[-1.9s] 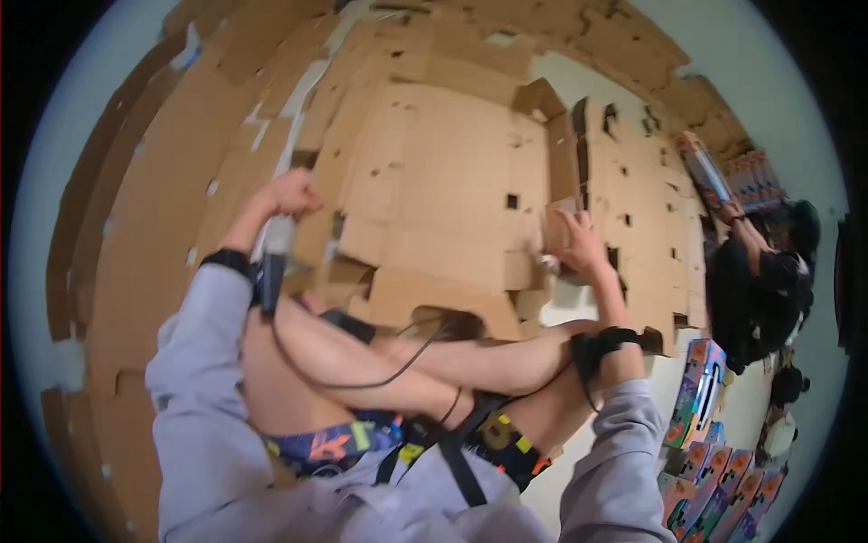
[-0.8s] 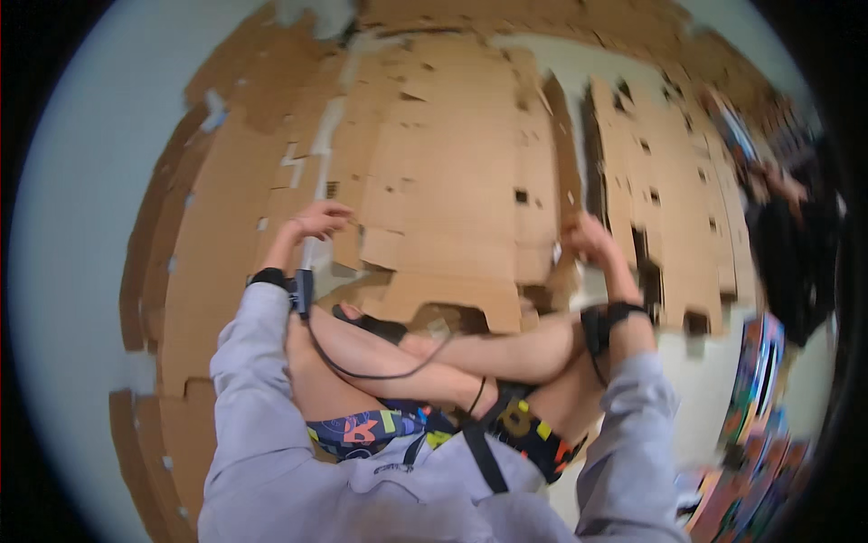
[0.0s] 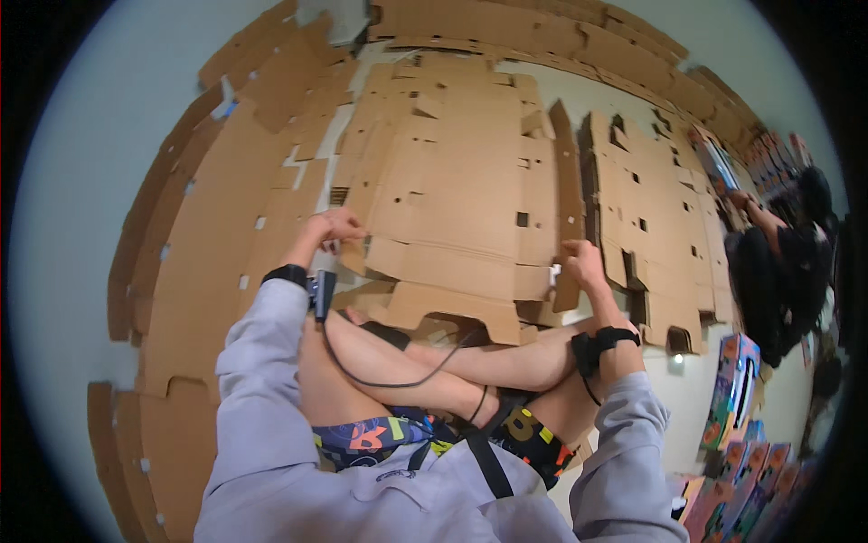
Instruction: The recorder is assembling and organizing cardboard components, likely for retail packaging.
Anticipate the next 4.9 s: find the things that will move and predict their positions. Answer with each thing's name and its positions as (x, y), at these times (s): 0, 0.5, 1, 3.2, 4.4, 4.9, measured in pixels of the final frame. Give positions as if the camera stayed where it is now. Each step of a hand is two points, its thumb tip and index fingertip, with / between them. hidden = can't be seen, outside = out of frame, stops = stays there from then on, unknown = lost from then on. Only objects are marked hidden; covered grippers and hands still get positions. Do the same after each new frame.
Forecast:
die-cut cardboard box blank: (458, 176) (507, 181) (669, 217) (659, 213) stops
die-cut cardboard box blank: hidden (449, 133) (449, 133) (449, 133) (474, 148) (478, 155)
left hand: (359, 237)/(360, 229) (345, 191)/(355, 174) (595, 181)/(592, 167) (397, 238)/(393, 205) (402, 233)/(396, 207) (442, 225)/(428, 199)
right hand: (572, 257)/(566, 244) (644, 169)/(639, 151) (730, 255)/(728, 244) (596, 245)/(601, 226) (506, 257)/(520, 243) (519, 249)/(523, 245)

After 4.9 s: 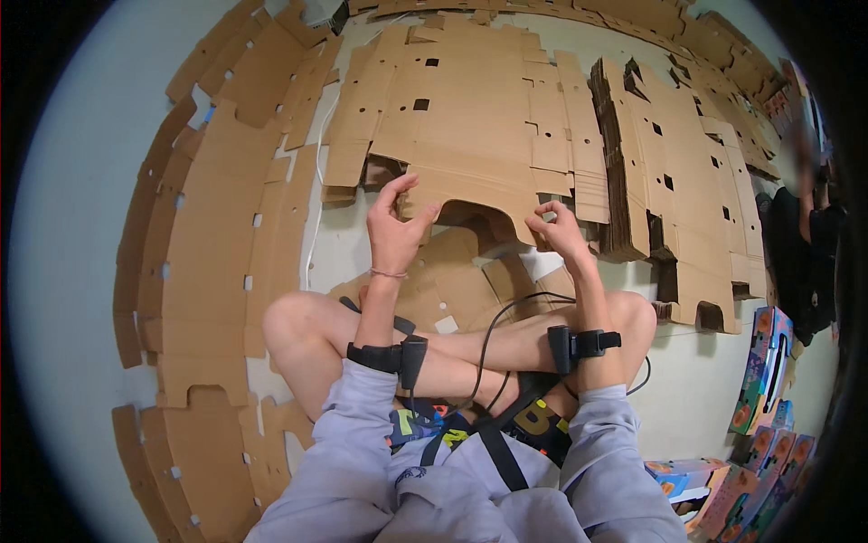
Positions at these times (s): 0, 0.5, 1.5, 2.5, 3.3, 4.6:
die-cut cardboard box blank: (472, 119) (475, 111) (475, 105) (448, 132) (468, 129) (461, 121)
left hand: (435, 206)/(415, 177) (385, 203)/(369, 199) (417, 231)/(405, 209) (389, 240)/(385, 235) (390, 236)/(398, 232) (371, 194)/(406, 197)
right hand: (531, 221)/(536, 216) (540, 212)/(536, 193) (568, 217)/(554, 218) (555, 243)/(521, 226) (539, 233)/(524, 216) (526, 225)/(529, 201)

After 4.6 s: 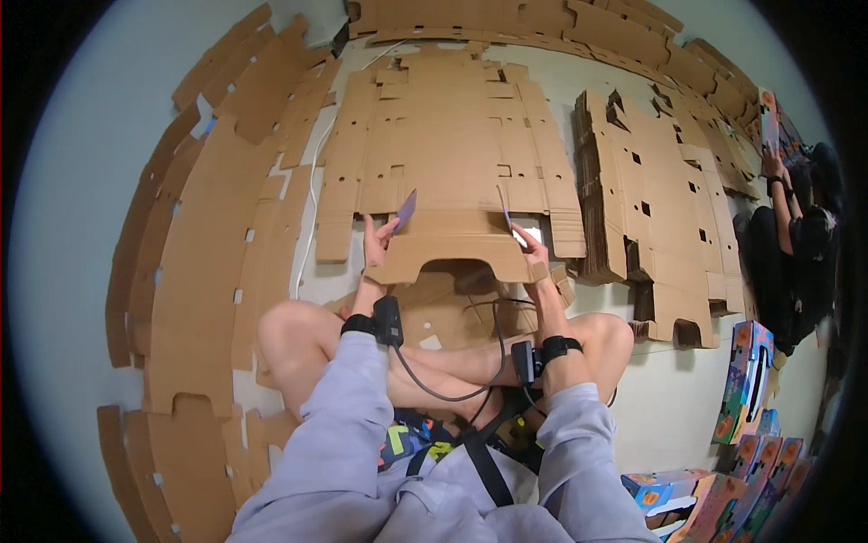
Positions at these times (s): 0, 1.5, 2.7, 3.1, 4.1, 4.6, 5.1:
die-cut cardboard box blank: (450, 147) (433, 151) (459, 162) (464, 153) (465, 161) stops
left hand: (362, 212)/(395, 217) (335, 224)/(347, 216) (426, 215)/(401, 208) (421, 219)/(412, 202) (413, 249)/(419, 265) (418, 246)/(424, 244) (424, 247)/(419, 244)
right hand: (508, 247)/(512, 224) (485, 215)/(487, 216) (515, 207)/(524, 217) (516, 206)/(527, 203) (526, 250)/(522, 275) (538, 244)/(519, 252) (531, 248)/(521, 254)

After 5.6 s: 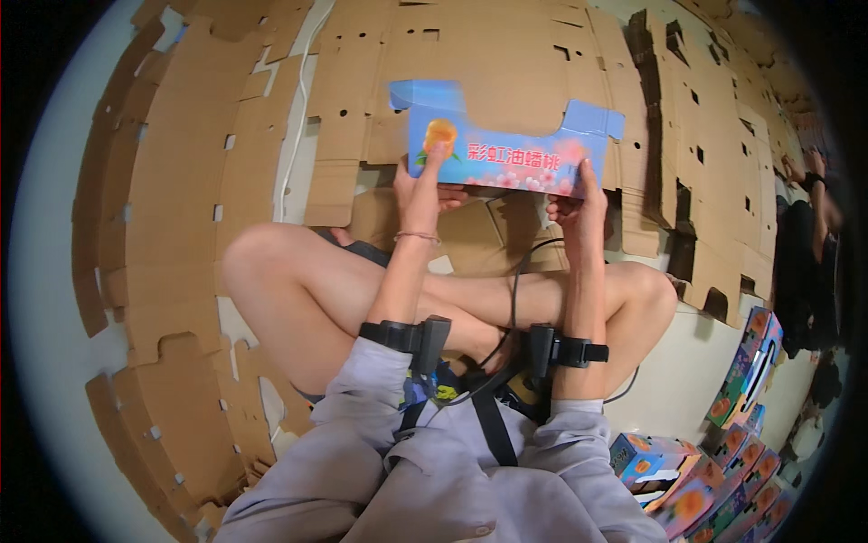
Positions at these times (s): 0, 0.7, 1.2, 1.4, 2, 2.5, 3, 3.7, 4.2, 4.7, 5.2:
die-cut cardboard box blank: (499, 61) (498, 62) (500, 44) (501, 24) (490, 26) (433, 79) (432, 76) (460, 85) (464, 94) (464, 95) (471, 75)
left hand: (440, 143)/(438, 151) (437, 137)/(435, 150) (311, 94)/(304, 85) (268, 92)/(273, 74) (294, 69)/(277, 50) (264, 115)/(258, 102) (275, 112)/(264, 100) (350, 101)/(352, 69) (380, 120)/(363, 86) (399, 114)/(374, 86) (401, 141)/(377, 104)
right hand: (590, 161)/(562, 175) (584, 158)/(560, 175) (609, 166)/(581, 163) (630, 169)/(600, 158) (560, 163)/(532, 160) (564, 201)/(589, 171) (595, 167)/(584, 159) (613, 138)/(622, 153) (562, 162)/(574, 116) (509, 138)/(551, 114) (515, 162)/(556, 136)

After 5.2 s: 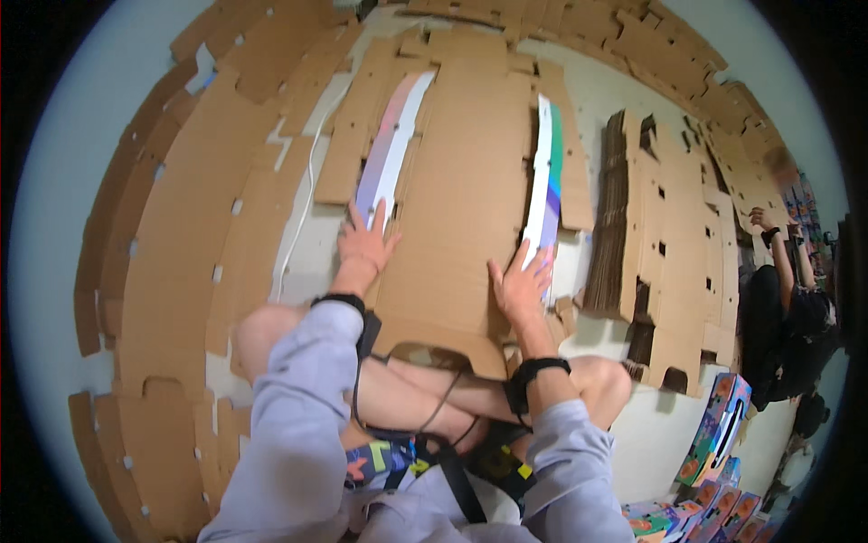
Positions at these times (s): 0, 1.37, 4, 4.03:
die-cut cardboard box blank: (464, 183) (464, 192) (413, 210) (414, 209)
left hand: (396, 239)/(378, 201) (372, 220)/(382, 201) (361, 292)/(390, 275) (361, 292)/(391, 276)
right hand: (494, 266)/(533, 243) (535, 294)/(544, 298) (594, 251)/(601, 252) (595, 247)/(604, 248)

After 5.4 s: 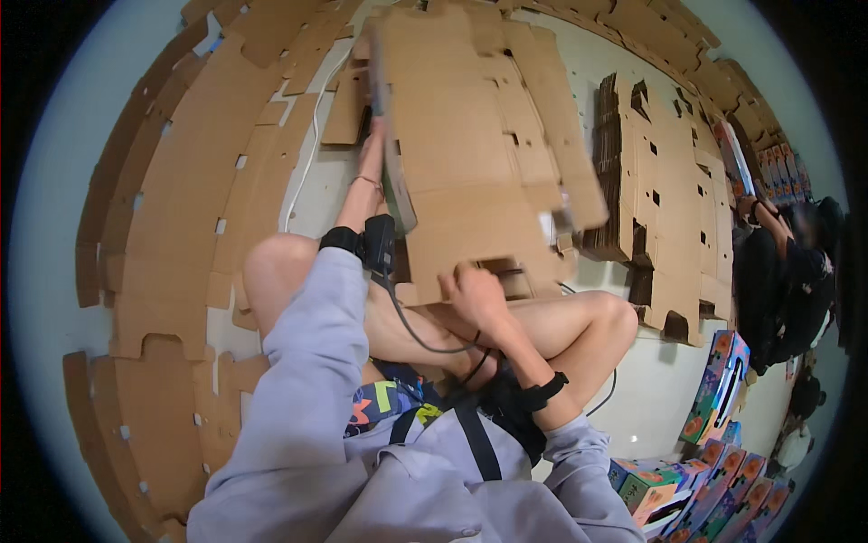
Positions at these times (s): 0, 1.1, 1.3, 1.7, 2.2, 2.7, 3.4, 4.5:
die-cut cardboard box blank: (454, 136) (476, 131) (476, 127) (477, 129) (472, 131) (482, 126) (488, 124) (472, 119)
left hand: (379, 126)/(400, 134) (445, 184)/(425, 126) (435, 181)/(419, 130) (435, 166)/(409, 128) (427, 175)/(401, 128) (427, 154)/(390, 119) (413, 142)/(410, 122) (403, 160)/(408, 131)
right hand: (445, 278)/(462, 279) (586, 201)/(588, 197) (567, 192)/(571, 180) (547, 189)/(549, 175) (527, 198)/(542, 208) (540, 199)/(565, 199) (591, 189)/(599, 198) (534, 187)/(554, 162)

